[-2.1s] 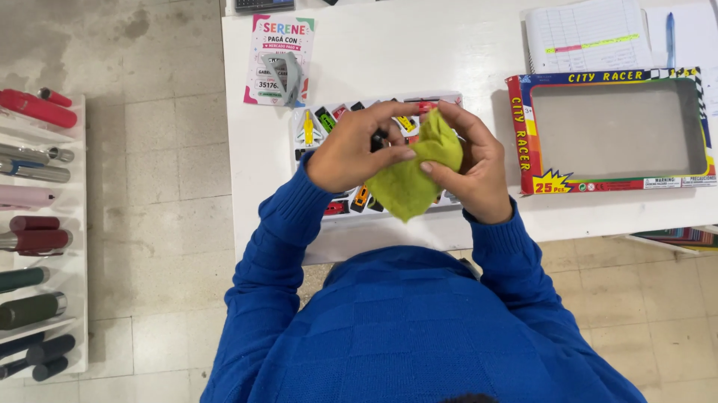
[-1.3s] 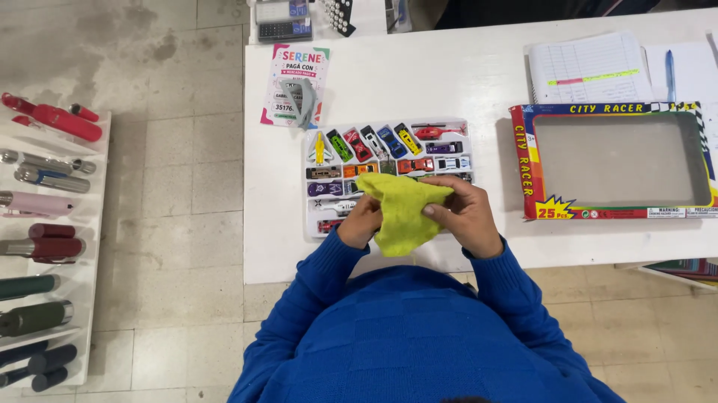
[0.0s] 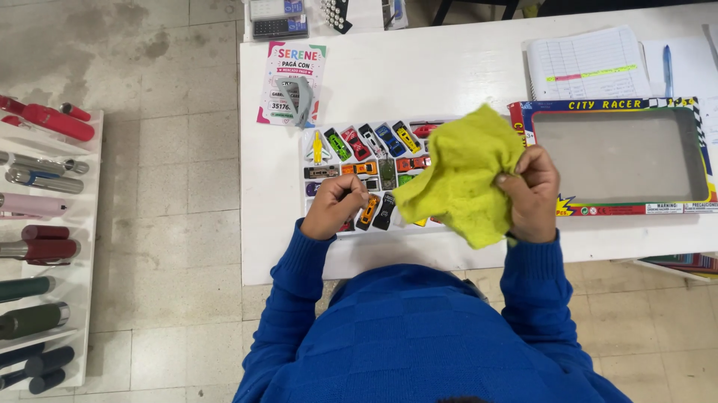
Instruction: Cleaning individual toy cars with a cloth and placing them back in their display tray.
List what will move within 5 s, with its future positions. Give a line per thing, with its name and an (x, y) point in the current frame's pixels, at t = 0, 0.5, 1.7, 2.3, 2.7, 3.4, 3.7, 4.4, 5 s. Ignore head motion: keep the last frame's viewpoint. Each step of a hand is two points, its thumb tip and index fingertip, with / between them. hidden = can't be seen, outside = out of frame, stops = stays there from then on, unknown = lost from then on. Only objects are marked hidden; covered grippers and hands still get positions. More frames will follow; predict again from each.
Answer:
lime green cloth: (466, 177) (431, 179) (412, 190) (405, 182) (449, 192) (430, 208) (431, 216) (400, 189) (424, 202)
left hand: (368, 197)/(361, 207) (426, 205)/(397, 143) (359, 174)/(365, 180) (359, 184)/(357, 190) (386, 209)/(365, 215) (419, 218)/(413, 197) (422, 245)/(414, 242) (383, 195)/(387, 180) (374, 189)/(375, 170)
right hand: (503, 178)/(526, 179) (451, 207)/(440, 194) (457, 191)/(458, 156) (467, 176)/(461, 177) (520, 152)/(503, 158) (426, 172)/(420, 166) (428, 177)/(422, 169) (465, 156)/(423, 151) (433, 198)/(427, 190)

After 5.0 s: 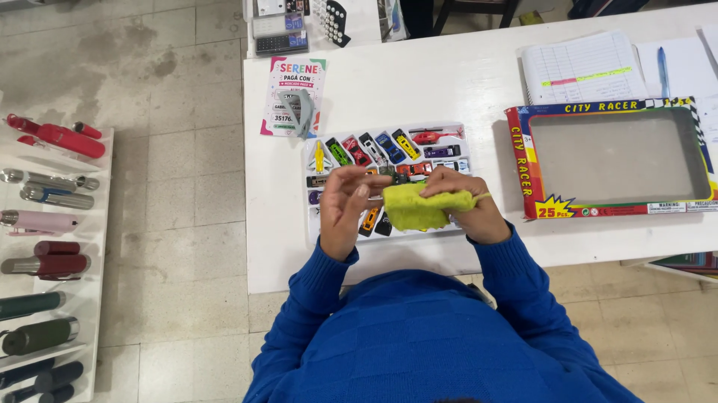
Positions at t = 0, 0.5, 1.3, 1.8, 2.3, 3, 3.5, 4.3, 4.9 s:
lime green cloth: (420, 206) (434, 165) (441, 189) (416, 182) (416, 187) (434, 188) (425, 214) (436, 225) (427, 185)
left hand: (370, 193)/(370, 175) (425, 192)/(404, 186) (403, 177)/(392, 151) (402, 181)/(403, 168) (410, 194)/(406, 170) (405, 195)/(403, 180) (393, 190)/(387, 181) (402, 202)/(395, 172) (402, 198)/(401, 178)
right hand: (429, 201)/(422, 194) (434, 175)/(427, 164) (453, 165)/(435, 165) (406, 178)/(408, 164) (408, 176)/(406, 169) (413, 185)/(416, 165) (409, 203)/(407, 197) (422, 223)/(418, 213) (424, 175)/(417, 172)

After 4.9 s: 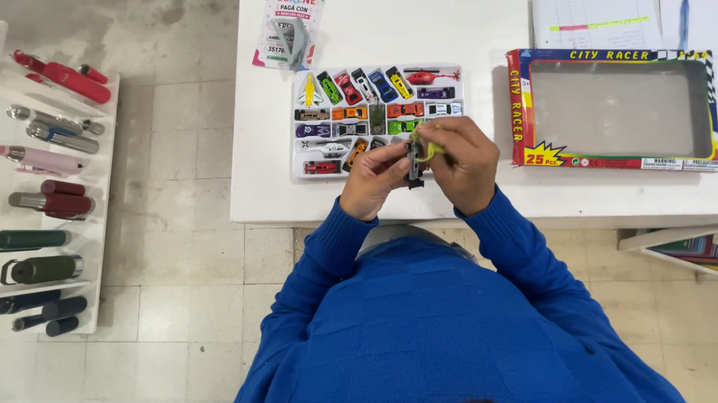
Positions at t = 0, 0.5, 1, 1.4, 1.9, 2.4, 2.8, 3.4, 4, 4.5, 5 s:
lime green cloth: (427, 146) (413, 162) (409, 138) hidden hidden hidden (423, 134) (398, 167) (452, 149) (427, 157) (412, 181)
silver-grey toy car: (414, 163) (396, 135) (375, 150) (368, 146) (372, 143) (369, 138) (367, 141) (367, 141) (393, 143) (393, 146) (400, 143)
left hand: (406, 163)/(406, 145) (395, 146)/(399, 136) (373, 155)/(376, 149) (369, 150)/(373, 145) (371, 146)/(376, 141) (368, 144)/(373, 141) (369, 149)/(373, 143) (369, 147)/(372, 144) (400, 153)/(396, 151) (400, 155)/(397, 157) (400, 167)/(402, 155)
right hand: (425, 135)/(419, 131) (407, 157)/(401, 152) (406, 147)/(410, 135) (398, 174)/(400, 173) (397, 152)/(403, 161) (399, 129)/(399, 130) (429, 143)/(417, 127) (412, 160)/(401, 155) (448, 156)/(444, 140) (424, 164)/(421, 149) (408, 189)/(408, 159)

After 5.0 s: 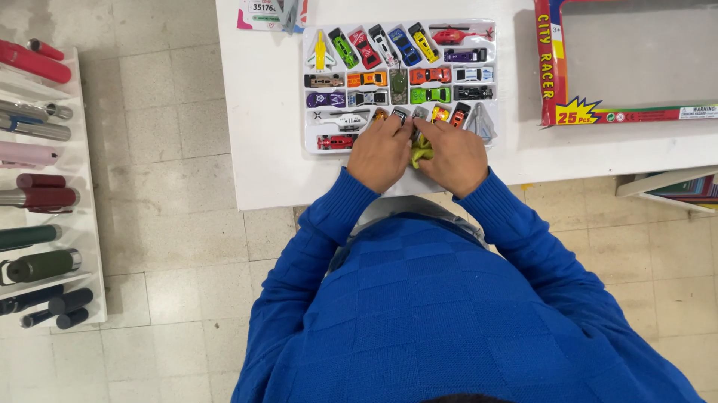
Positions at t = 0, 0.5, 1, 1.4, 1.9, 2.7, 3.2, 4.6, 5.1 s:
lime green cloth: (422, 150) (415, 145) (450, 131) (390, 132) (393, 147) (403, 120) stops
left hand: (411, 138)/(411, 122) (404, 142)/(406, 136) (394, 145)/(385, 132) (390, 145)/(385, 137) (388, 141)/(385, 131) (399, 148)/(390, 135) (396, 147)/(389, 133) (394, 146)/(392, 143) (394, 144)/(390, 129)
right hand: (418, 159)/(416, 124) (425, 150)/(412, 132) (443, 130)/(440, 113) (402, 144)/(394, 139) (401, 150)/(399, 148) (400, 135)/(410, 112) (400, 136)/(412, 110) (410, 125)/(416, 110) (402, 130)/(415, 116)

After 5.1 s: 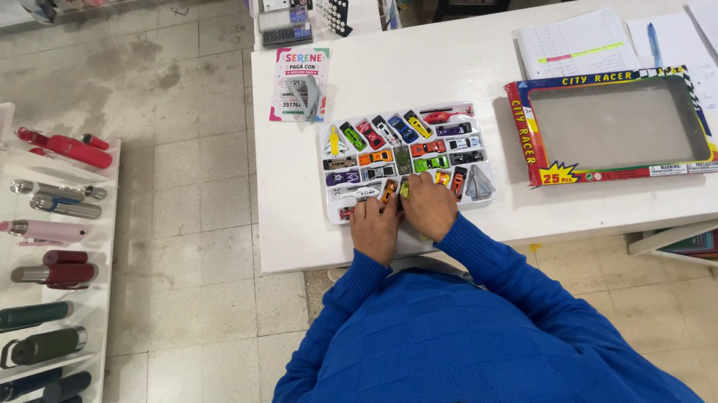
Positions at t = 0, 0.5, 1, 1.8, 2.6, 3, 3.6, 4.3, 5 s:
lime green cloth: (405, 190) (406, 197) (410, 191) (432, 213) (427, 227) (434, 243) (435, 231) (438, 234) (416, 205)
black toy car: (401, 192) (401, 192) (401, 192) (401, 192) (401, 192) (401, 192) (397, 196) (393, 202) (363, 224)
left hand: (399, 208)/(394, 196) (400, 207)/(401, 192) (405, 208)/(399, 193) (409, 215)/(398, 194) (407, 215)/(399, 197) (404, 215)/(403, 200) (404, 216)/(401, 201) (410, 217)/(403, 194) (385, 229)/(387, 200)
right hand: (405, 197)/(415, 186) (415, 197)/(419, 186) (408, 198)/(418, 186) (422, 198)/(419, 190) (412, 206)/(411, 196) (417, 210)/(419, 187) (415, 204)/(420, 190) (419, 209)/(412, 207) (401, 221)/(410, 192)

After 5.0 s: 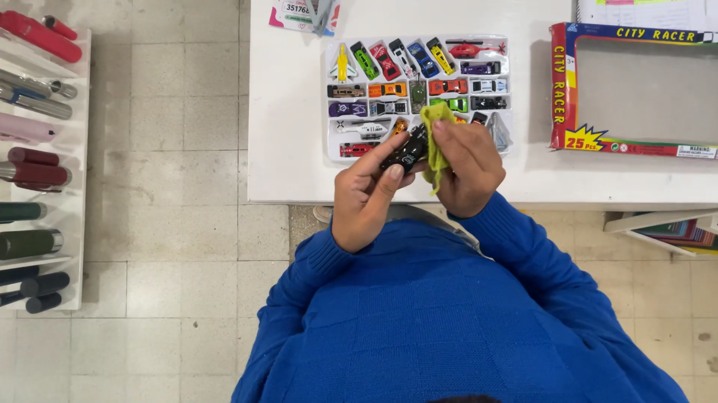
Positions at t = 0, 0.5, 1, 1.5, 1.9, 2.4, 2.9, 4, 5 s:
lime green cloth: (436, 141) (440, 162) (414, 157) (438, 168) (420, 183) (422, 168) (425, 144) (452, 125) (409, 163)
black toy car: (407, 151) (417, 155) (395, 146) (403, 156) (380, 141) (388, 151) (403, 155) (366, 133) (384, 156)
left hand: (398, 165)/(404, 130) (398, 165)/(395, 137) (395, 158)/(394, 119) (396, 161)/(393, 118) (374, 145)/(368, 108) (385, 150)/(376, 143) (392, 150)/(400, 136) (350, 143)/(359, 131) (370, 154)/(383, 144)
right hand: (416, 158)/(431, 124) (417, 167)/(428, 143) (417, 167)/(399, 142) (438, 180)/(421, 158) (422, 187)/(408, 177) (406, 158)/(407, 143) (414, 146)/(409, 133) (462, 120)/(446, 100) (414, 159)/(398, 154)

